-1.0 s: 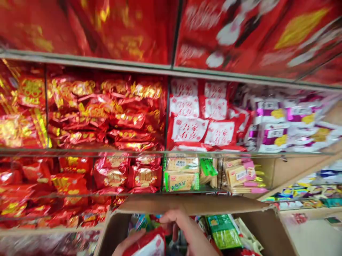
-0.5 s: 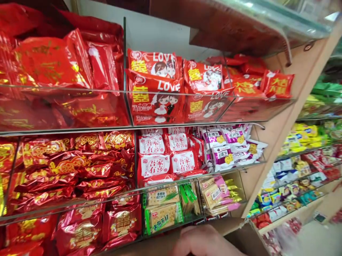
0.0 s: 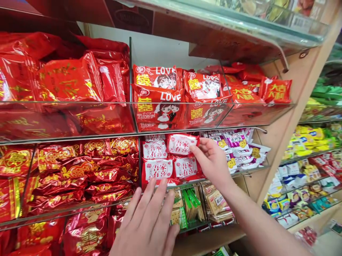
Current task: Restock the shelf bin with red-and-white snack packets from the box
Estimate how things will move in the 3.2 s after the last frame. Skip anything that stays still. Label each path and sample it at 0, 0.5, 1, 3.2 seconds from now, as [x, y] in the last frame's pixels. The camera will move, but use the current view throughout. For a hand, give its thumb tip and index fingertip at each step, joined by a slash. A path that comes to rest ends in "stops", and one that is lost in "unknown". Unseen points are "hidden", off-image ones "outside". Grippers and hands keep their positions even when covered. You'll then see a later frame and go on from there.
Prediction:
left hand: [165, 224]/[174, 202] [180, 198]/[167, 171] [177, 198]/[169, 173] [177, 193]/[175, 169]
right hand: [195, 146]/[197, 142] [164, 147]/[167, 141] [168, 146]/[170, 139] [200, 163]/[201, 145]

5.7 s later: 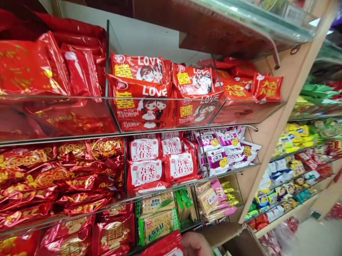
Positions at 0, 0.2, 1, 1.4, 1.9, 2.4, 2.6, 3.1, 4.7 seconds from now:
red-and-white snack packet: hidden [196, 186] [154, 138] [152, 139] [153, 139] [157, 139] [156, 138] hidden [149, 137]

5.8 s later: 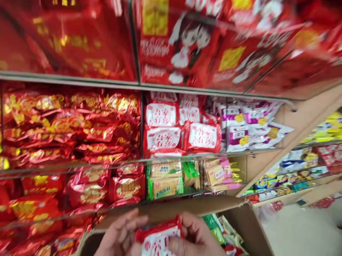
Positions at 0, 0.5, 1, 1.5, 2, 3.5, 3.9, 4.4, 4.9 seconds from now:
red-and-white snack packet: [160, 242] [196, 186] [259, 135] [201, 103] [196, 100] [195, 113] stops
red-and-white snack packet: hidden hidden hidden hidden hidden outside outside outside [253, 146]
right hand: [174, 248]/[168, 238] [215, 196]/[216, 175] [253, 150]/[268, 133] [210, 105]/[201, 101] [212, 100]/[205, 93] outside outside outside/[132, 248] [242, 158]/[247, 138]

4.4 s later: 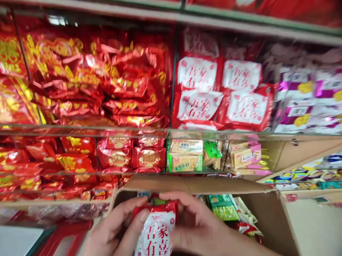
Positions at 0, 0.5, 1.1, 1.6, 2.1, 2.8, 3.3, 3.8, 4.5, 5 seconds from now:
red-and-white snack packet: [157, 233] outside [247, 61] [223, 72] hidden hidden hidden [237, 53] stops
red-and-white snack packet: hidden hidden hidden hidden hidden hidden hidden [143, 242] [128, 244] [165, 220]
left hand: [145, 222]/[149, 208] [225, 143]/[242, 122] [237, 114]/[239, 89] [238, 112]/[238, 89] [238, 113]/[239, 90] [220, 114]/[226, 81] [223, 127]/[241, 98] [103, 218]/[120, 204] [97, 246]/[108, 231] unknown
right hand: [164, 244]/[155, 209] [319, 133]/outside [281, 55]/[270, 41] [251, 50]/[238, 54] unknown

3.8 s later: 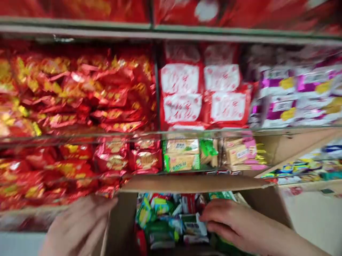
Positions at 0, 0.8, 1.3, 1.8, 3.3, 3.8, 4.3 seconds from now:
red-and-white snack packet: [141, 239] [129, 242] [155, 217] outside [241, 61] [258, 60] [253, 60]
left hand: [103, 218]/[118, 205] [99, 245]/[108, 230] unknown
right hand: [210, 225]/[201, 232] [140, 247]/[142, 243] [177, 239]/[168, 215] [305, 116]/outside [256, 58]/[247, 63] [289, 74]/[273, 66] [226, 201]/[221, 197]

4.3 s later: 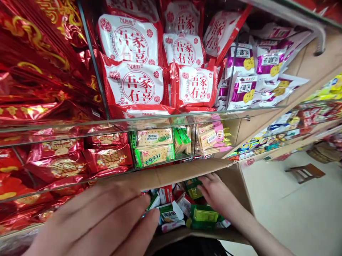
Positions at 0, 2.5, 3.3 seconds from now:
red-and-white snack packet: hidden [204, 154] [235, 2]
left hand: [128, 217]/[152, 204] [204, 163]/[185, 119] [184, 65]/[184, 41]
right hand: [200, 185]/[196, 182] [223, 158]/[218, 116] [235, 30]/[234, 53]

